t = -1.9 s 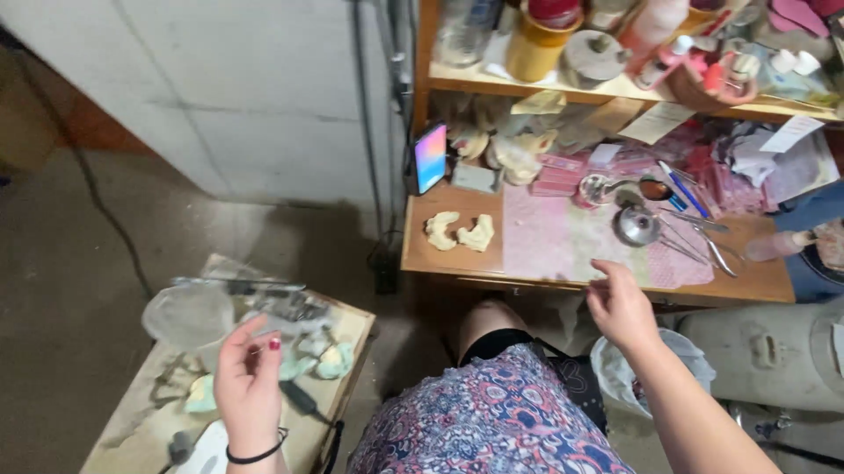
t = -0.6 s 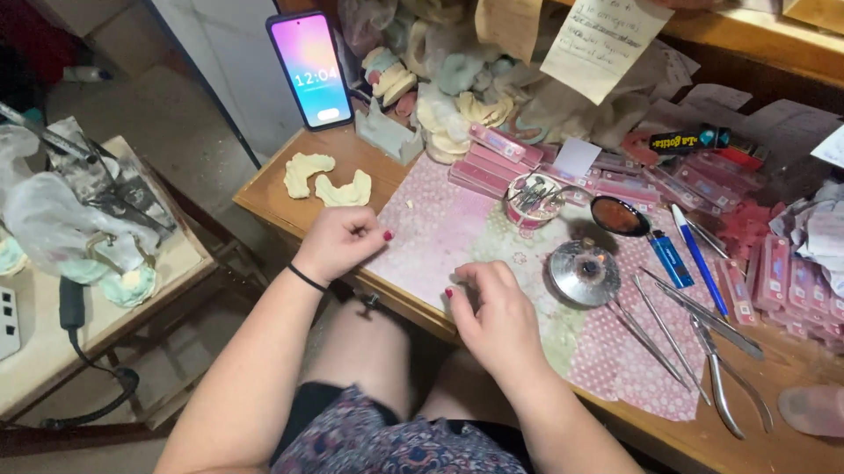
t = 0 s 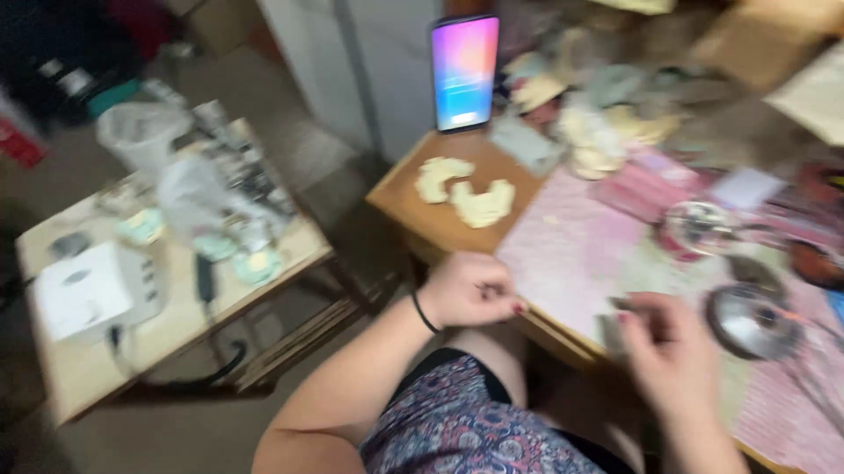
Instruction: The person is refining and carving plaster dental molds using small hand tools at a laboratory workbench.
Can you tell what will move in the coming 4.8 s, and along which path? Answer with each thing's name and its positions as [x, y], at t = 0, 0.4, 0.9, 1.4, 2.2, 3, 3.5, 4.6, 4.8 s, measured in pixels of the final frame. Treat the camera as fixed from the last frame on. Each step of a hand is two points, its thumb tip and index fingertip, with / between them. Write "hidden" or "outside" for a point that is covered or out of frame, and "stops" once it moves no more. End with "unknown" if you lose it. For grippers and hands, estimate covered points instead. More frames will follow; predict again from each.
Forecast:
brass articulator with green plaster cast: [259, 255] [259, 255] [259, 255] [252, 269] [590, 248] [579, 240] stops
cream plaster dental mold: [440, 176] [440, 176] [440, 176] [440, 176] [440, 176] [440, 176] hidden [434, 212] [448, 241]
left hand: [524, 304]/[503, 302] [240, 257]/[248, 259] [151, 216]/[143, 213] [185, 224]/[179, 215] [377, 228]/[382, 223] [514, 180]/[510, 185] [487, 177]/[497, 171] [442, 245]/[414, 154] [450, 279]/[421, 177]
right hand: [627, 321]/[631, 305] [426, 314]/[424, 292] [240, 298]/[239, 248] [262, 304]/[256, 259] [562, 288]/[608, 249] [566, 284]/[617, 238] [567, 284]/[617, 236] [433, 257]/[452, 208] [481, 260]/[467, 238]

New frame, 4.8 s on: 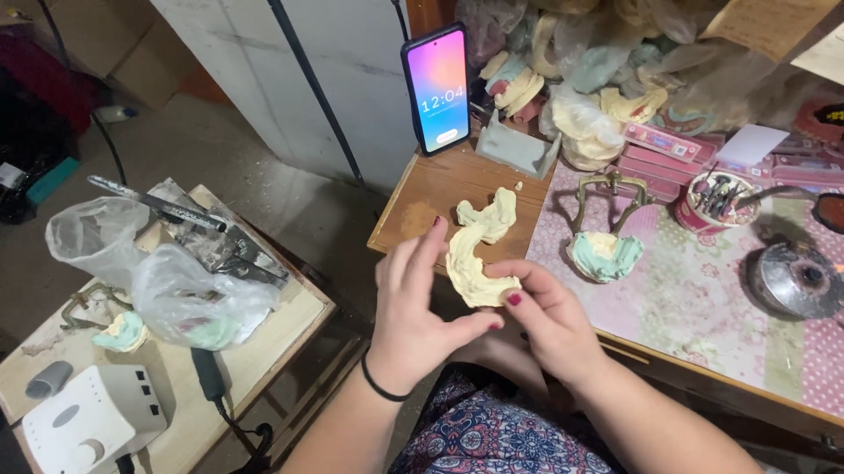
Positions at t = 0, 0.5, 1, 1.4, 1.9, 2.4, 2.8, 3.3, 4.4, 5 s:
cream plaster dental mold: [475, 274] [493, 309] [512, 314] [524, 324] [538, 341] [591, 305] [629, 303] [633, 307] [621, 301] [622, 306]
flat metal carving knife: outside outside outside outside outside outside outside outside [741, 342] [688, 332]
left hand: [496, 322]/[441, 223] [509, 346]/[467, 274] [525, 351]/[487, 282] [522, 359]/[497, 294] [555, 372]/[537, 306] [616, 343]/[601, 263] [659, 342]/[645, 253] [660, 349]/[634, 257] [641, 326]/[609, 247] [649, 337]/[613, 257]
right hand: [519, 289]/[496, 268] [526, 291]/[497, 274] [557, 284]/[529, 267] [586, 314]/[560, 285] [614, 342]/[594, 315] outside outside outside [743, 360]/[749, 338] [709, 357]/[700, 342]

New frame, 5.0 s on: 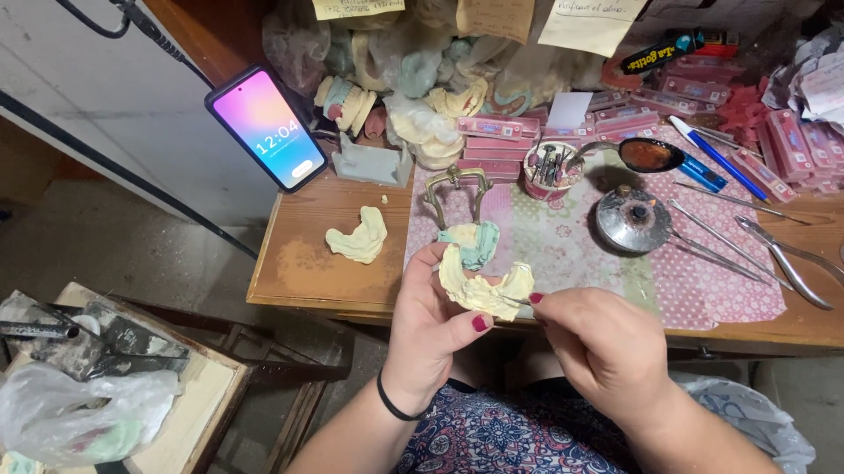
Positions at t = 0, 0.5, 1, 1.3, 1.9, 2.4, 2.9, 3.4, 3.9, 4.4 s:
cream plaster dental mold: [483, 290] [481, 291] [476, 289] [473, 283] [481, 299] [486, 302] [492, 304] [488, 302] [494, 306] [487, 317]
flat metal carving knife: [522, 302] [521, 301] [514, 299] [547, 289] [555, 296] [550, 299] [525, 296] [558, 281] [567, 285] [529, 298]
left hand: [489, 318]/[456, 249] [489, 318]/[453, 254] [487, 312]/[449, 254] [487, 318]/[437, 251] [486, 324]/[445, 298] [481, 322]/[450, 306] [482, 325]/[467, 298] [484, 334]/[458, 257] [488, 336]/[465, 252] [497, 348]/[491, 260]
right hand: [547, 319]/[537, 307] [541, 317]/[534, 309] [533, 316]/[528, 307] [556, 303]/[555, 288] [563, 309]/[564, 296] [558, 306]/[555, 300] [553, 305]/[547, 292] [571, 288]/[567, 281] [574, 293]/[566, 283] [552, 304]/[541, 294]

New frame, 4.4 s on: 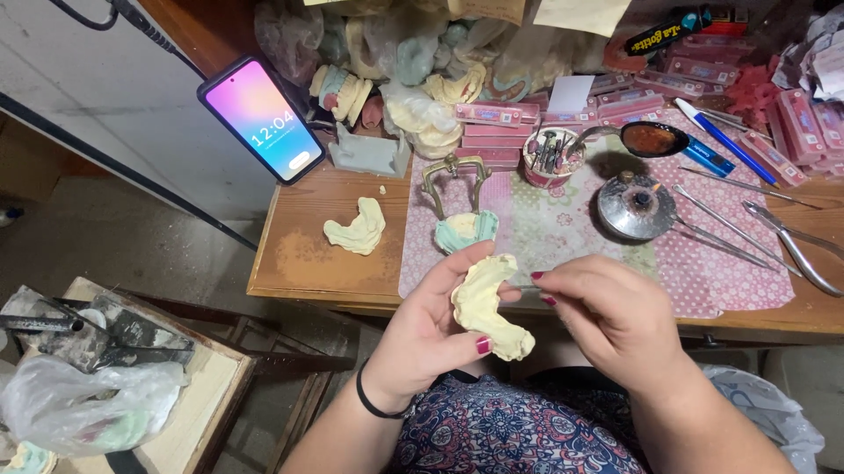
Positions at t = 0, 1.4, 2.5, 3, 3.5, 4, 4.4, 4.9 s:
cream plaster dental mold: [485, 308] [483, 319] [495, 303] [507, 306] [484, 302] [489, 316] [490, 311] [493, 307]
flat metal carving knife: [527, 288] [517, 299] [531, 296] [530, 286] [535, 306] [523, 320] [523, 333] [511, 334]
left hand: [495, 339]/[490, 250] [481, 349]/[506, 274] [488, 337]/[489, 276] [499, 345]/[492, 286] [500, 334]/[485, 263] [495, 334]/[489, 282] [495, 327]/[479, 279] [491, 324]/[488, 280]
right hand: [552, 294]/[540, 284] [535, 301]/[529, 294] [549, 305]/[544, 287] [548, 294]/[543, 279] [554, 311]/[545, 298] [553, 332]/[534, 314] [542, 344]/[523, 320] [533, 334]/[536, 333]

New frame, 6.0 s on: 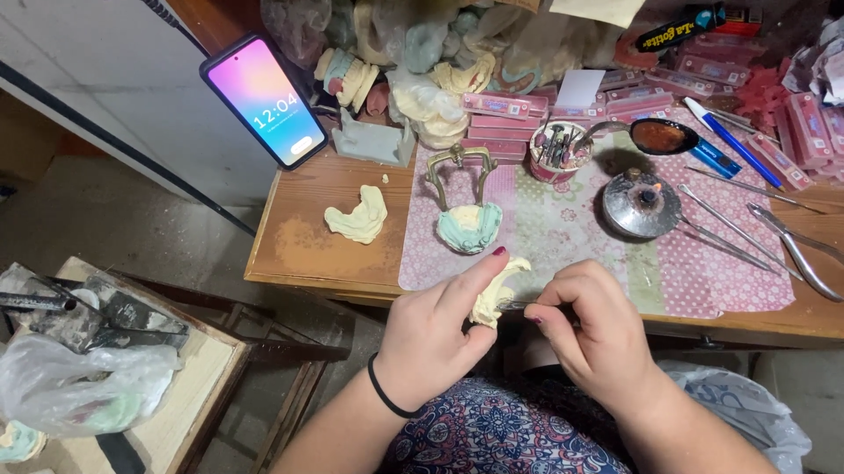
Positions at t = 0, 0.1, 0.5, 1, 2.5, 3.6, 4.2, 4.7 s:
cream plaster dental mold: [494, 292] [497, 293] [505, 293] [497, 291] [507, 291] [515, 300] stops
flat metal carving knife: [516, 305] [515, 307] [512, 302] [507, 297] [571, 270] [603, 281] [607, 288] [603, 279]
left hand: [475, 320]/[498, 259] [476, 318]/[503, 261] [474, 319]/[507, 258] [475, 324]/[500, 256] [508, 324]/[477, 241] [517, 334]/[493, 261] [516, 337]/[499, 274] [519, 343]/[497, 262]
right hand: [533, 308]/[544, 307] [529, 311]/[539, 305] [528, 302]/[537, 301] [524, 297]/[537, 297] [553, 284]/[546, 304] [572, 281]/[558, 278] [574, 287]/[558, 285] [568, 284]/[557, 261]

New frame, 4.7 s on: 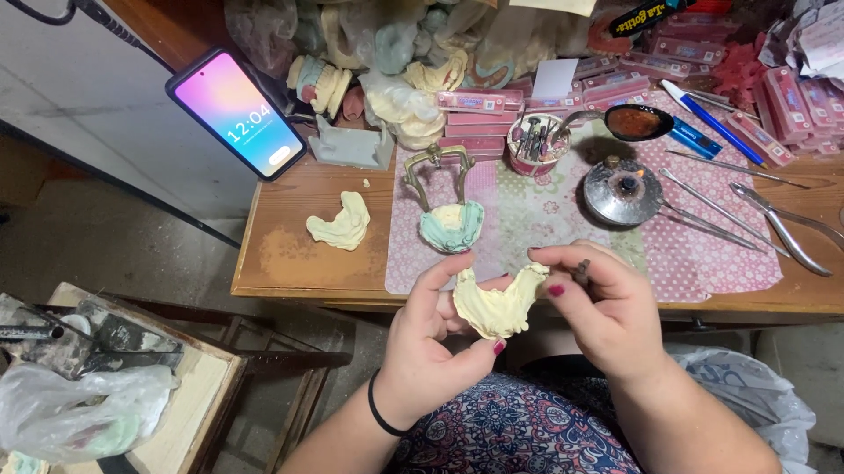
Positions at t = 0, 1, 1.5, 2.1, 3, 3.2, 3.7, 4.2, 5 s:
cream plaster dental mold: [497, 304] [510, 317] [493, 300] [545, 311] [525, 306] [546, 312] [591, 308] [549, 294] [527, 265]
flat metal carving knife: [582, 273] [584, 265] [738, 315] [672, 300] [575, 278] [614, 288] outside [842, 378] [647, 250]
left hand: [501, 343]/[474, 263] [496, 346]/[510, 293] [499, 338]/[479, 253] [536, 347]/[528, 262] [524, 334]/[530, 270] [539, 344]/[548, 271] [580, 348]/[571, 263] [548, 329]/[528, 262] [534, 296]/[511, 248]
right hand: [548, 279]/[536, 257] [551, 251]/[544, 283] [693, 301]/[679, 297] [744, 340]/[732, 330] [531, 277]/[534, 287] [577, 277]/[570, 284] [835, 329]/[811, 329] [785, 358]/[800, 343] [672, 260]/[663, 249]

